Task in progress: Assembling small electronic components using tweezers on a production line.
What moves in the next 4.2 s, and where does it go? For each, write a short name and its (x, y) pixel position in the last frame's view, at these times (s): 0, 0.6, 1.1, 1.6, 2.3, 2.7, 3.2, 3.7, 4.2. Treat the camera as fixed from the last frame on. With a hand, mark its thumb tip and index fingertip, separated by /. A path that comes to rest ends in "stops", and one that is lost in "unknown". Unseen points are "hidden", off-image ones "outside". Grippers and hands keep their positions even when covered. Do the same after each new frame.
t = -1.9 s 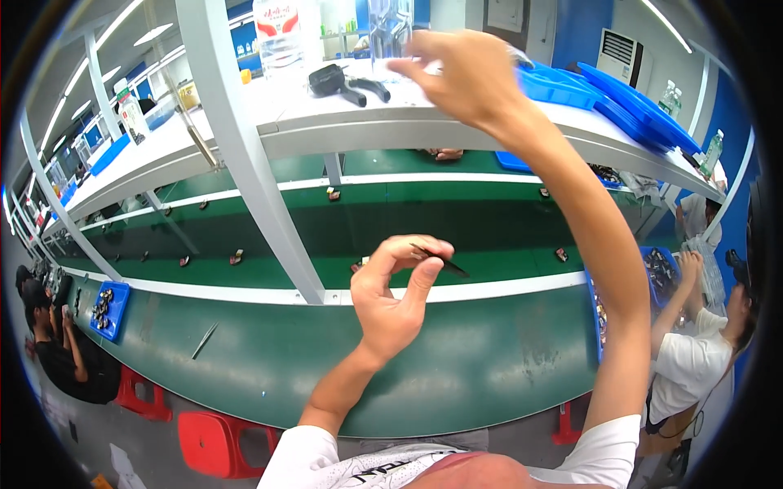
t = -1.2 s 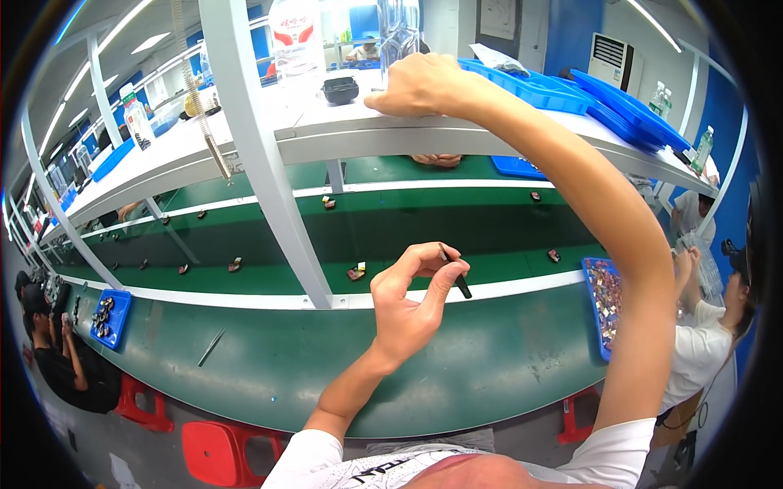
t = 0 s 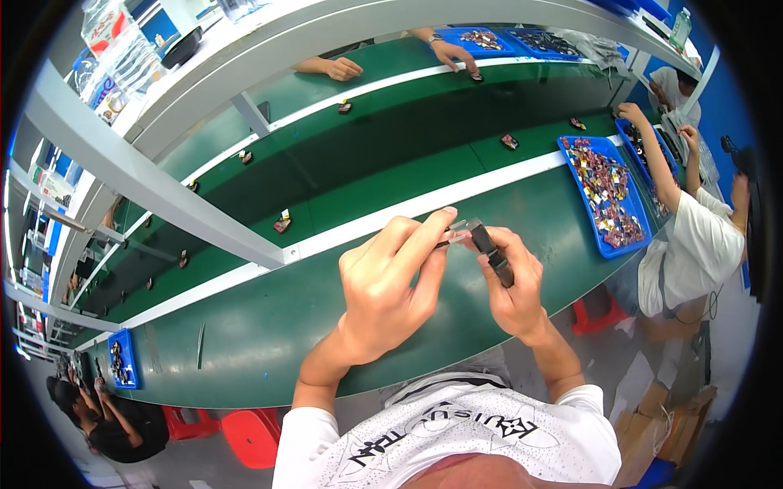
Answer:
black pliers: (492, 253) (503, 256) (506, 255) (504, 258) (501, 256) (500, 262) (499, 258) (488, 247) (481, 239)
black tweezers: (445, 240) (460, 253) (469, 252) (476, 255) (480, 255) (479, 259) (479, 252) (469, 236) (462, 227)
left hand: (437, 237)/(450, 215) (442, 257)/(465, 218) (443, 249)/(463, 218) (449, 250)/(463, 220) (447, 270)/(463, 219) (449, 267)/(466, 221) (451, 256)/(464, 224) (450, 237)/(455, 216) (441, 230)/(451, 207)
right hand: (483, 258)/(480, 234) (504, 246)/(498, 223) (505, 243)/(499, 221) (504, 245)/(498, 226) (503, 250)/(497, 228) (493, 257)/(491, 233) (500, 252)/(496, 232) (493, 248)/(488, 227) (487, 244)/(482, 222)

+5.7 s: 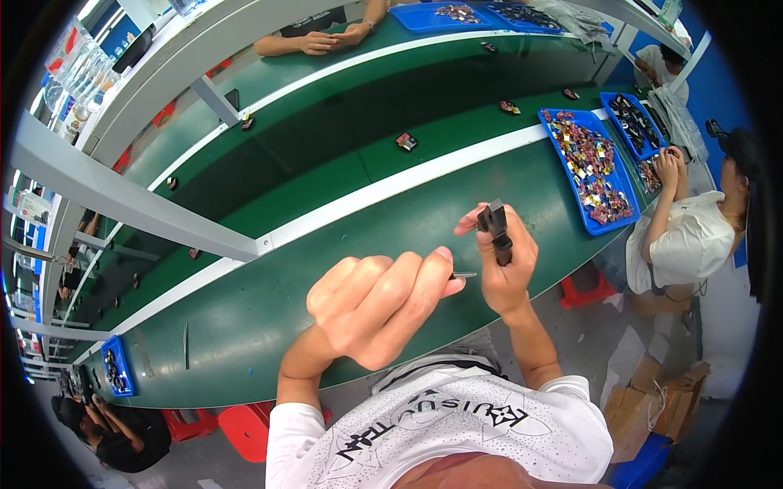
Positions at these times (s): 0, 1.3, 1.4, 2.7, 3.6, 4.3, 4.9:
black pliers: (497, 230) (461, 190) (452, 182) hidden hidden hidden hidden
black tweezers: (458, 275) (417, 265) (417, 268) (497, 335) (494, 221) (526, 248) (471, 182)
small electronic module with battery: (406, 142) (406, 142) (406, 142) (406, 142) (406, 142) (367, 148) (401, 191)
left hand: (446, 265)/(433, 250) (416, 257)/(405, 239) (412, 257)/(400, 239) (472, 316)/(463, 305) (319, 147)/(317, 143) (346, 160)/(341, 164) (400, 189)/(402, 186)
right hand: (473, 229)/(478, 213) (481, 213)/(438, 214) (471, 205)/(427, 206) (308, 145)/(309, 118) (495, 244)/(483, 239) (544, 240)/(539, 243) (484, 149)/(470, 168)

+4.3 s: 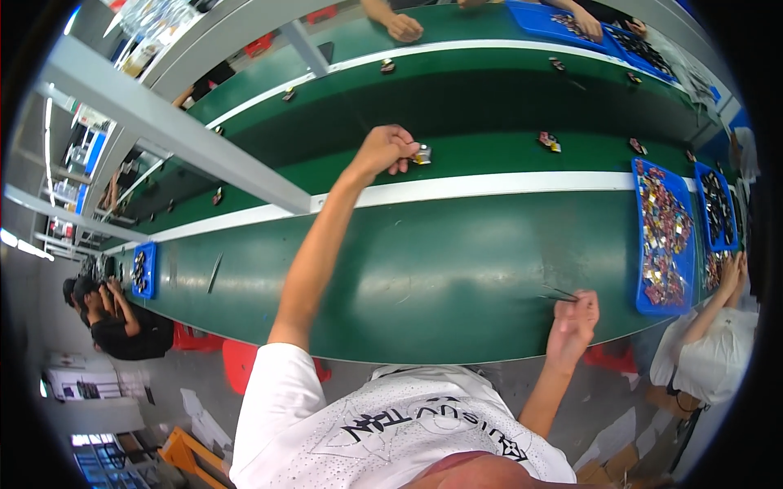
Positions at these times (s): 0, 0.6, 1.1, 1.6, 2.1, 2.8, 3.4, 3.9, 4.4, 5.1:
black tweezers: (564, 296) (532, 211) (516, 200) (513, 210) (525, 213) (516, 217) (525, 197) (517, 209) (519, 210) (524, 209)
small electronic module with battery: (420, 154) (434, 213) (453, 181) (450, 181) (450, 178) (472, 197) (489, 178) (466, 181) (472, 183) (479, 187)
left hand: (418, 145)/(412, 148) (462, 192)/(465, 189) (468, 196)/(472, 194) (468, 195)/(472, 196) (466, 195)/(469, 191) (476, 207)/(479, 201) (472, 197)/(475, 197) (475, 200)/(477, 196) unknown
right hand: (585, 295)/(578, 296) (556, 181)/(536, 196) (509, 206)/(511, 196) (503, 211)/(510, 206) (516, 206)/(506, 217) (496, 209)/(506, 215) (529, 188)/(512, 197) (502, 214)/(504, 206) (504, 213)/(512, 207) (511, 210)/(515, 208)

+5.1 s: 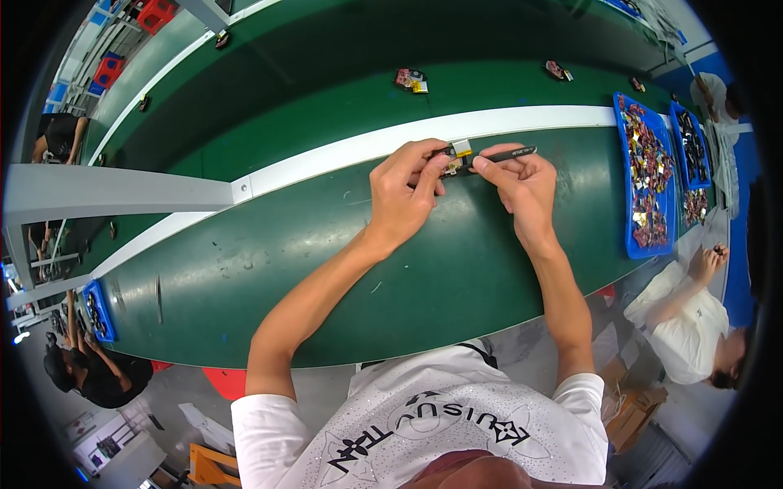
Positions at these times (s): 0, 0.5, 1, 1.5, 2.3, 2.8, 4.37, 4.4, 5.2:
black tweezers: (495, 158) (497, 158) (497, 158) (499, 158) (512, 157) (514, 157) (527, 167) (527, 167) (535, 165)
small electronic module with battery: (456, 159) (456, 158) (459, 157) (462, 155) (470, 153) (482, 153) (502, 150) (502, 150) (516, 147)
left hand: (443, 157)/(443, 146) (446, 155)/(448, 147) (447, 156)/(447, 145) (447, 154)/(448, 143) (455, 150)/(455, 143) (463, 152)/(463, 143) (478, 146)/(481, 143) (478, 146)/(481, 143) (488, 144)/(491, 141)
right hand: (480, 162)/(483, 156) (483, 164)/(485, 156) (484, 162)/(484, 155) (485, 164)/(487, 156) (494, 160)/(500, 154) (498, 162)/(502, 155) (508, 168)/(513, 164) (508, 167)/(514, 164) (517, 166)/(524, 161)

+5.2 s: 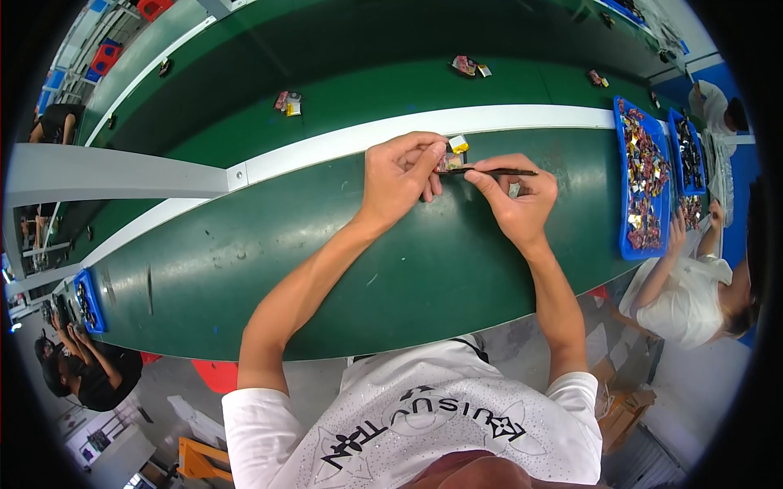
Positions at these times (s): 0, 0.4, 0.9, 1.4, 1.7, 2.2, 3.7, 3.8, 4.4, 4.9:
black tweezers: (492, 171) (499, 174) (506, 176) (534, 148) (529, 147) (537, 148) (546, 154) (547, 153) (554, 155) (557, 163)
small electronic module with battery: (453, 155) (470, 151) (489, 146) (402, 73) (390, 80) stops
small electronic module with battery: (288, 103) (288, 103) (288, 103) (288, 103) (288, 103) (323, 111) (541, 153) (543, 154) (552, 160) (556, 161)
right hand: (471, 172)/(479, 166) (479, 173)/(486, 166) (488, 171)/(494, 169) (520, 145)/(528, 139) (518, 146)/(525, 139) (521, 149)/(527, 140) (531, 153)/(533, 147) (532, 154)/(533, 148) (537, 158)/(541, 152) (537, 162)/(542, 159)

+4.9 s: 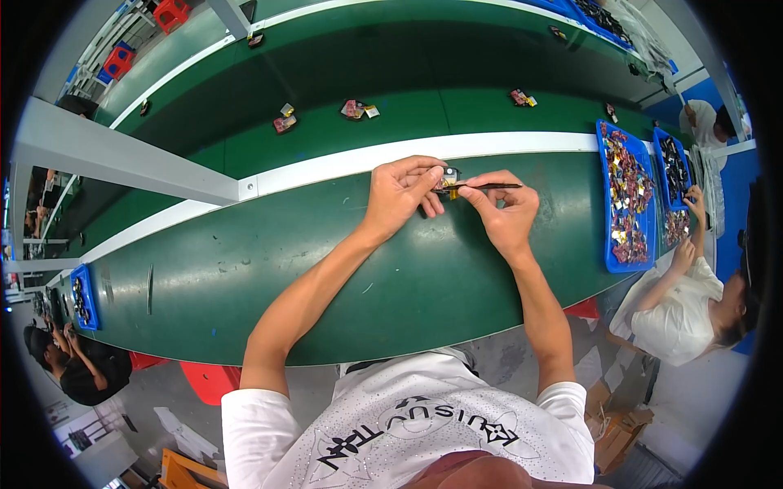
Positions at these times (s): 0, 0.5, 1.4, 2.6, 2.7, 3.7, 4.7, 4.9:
black tweezers: (487, 186) (493, 189) (505, 188) (530, 168) (532, 169) (544, 169) stops
small electronic module with battery: (448, 180) (456, 177) (472, 174) (484, 105) stops
small electronic module with battery: (358, 110) (358, 110) (358, 110) (358, 110) (358, 110) (519, 176) (543, 177) (546, 178)
left hand: (439, 171)/(445, 168) (446, 166)/(454, 163) (460, 164)/(465, 161) (448, 83)/(434, 82) (440, 78)/(422, 78) (480, 160)/(479, 153) (506, 171)/(507, 164) (508, 173)/(508, 163)
right hand: (464, 187)/(470, 183) (470, 187)/(476, 184) (487, 187)/(492, 183) (518, 166)/(525, 157) (521, 165)/(527, 157) (527, 171)/(533, 164) (528, 176)/(531, 172) (531, 178)/(533, 174)

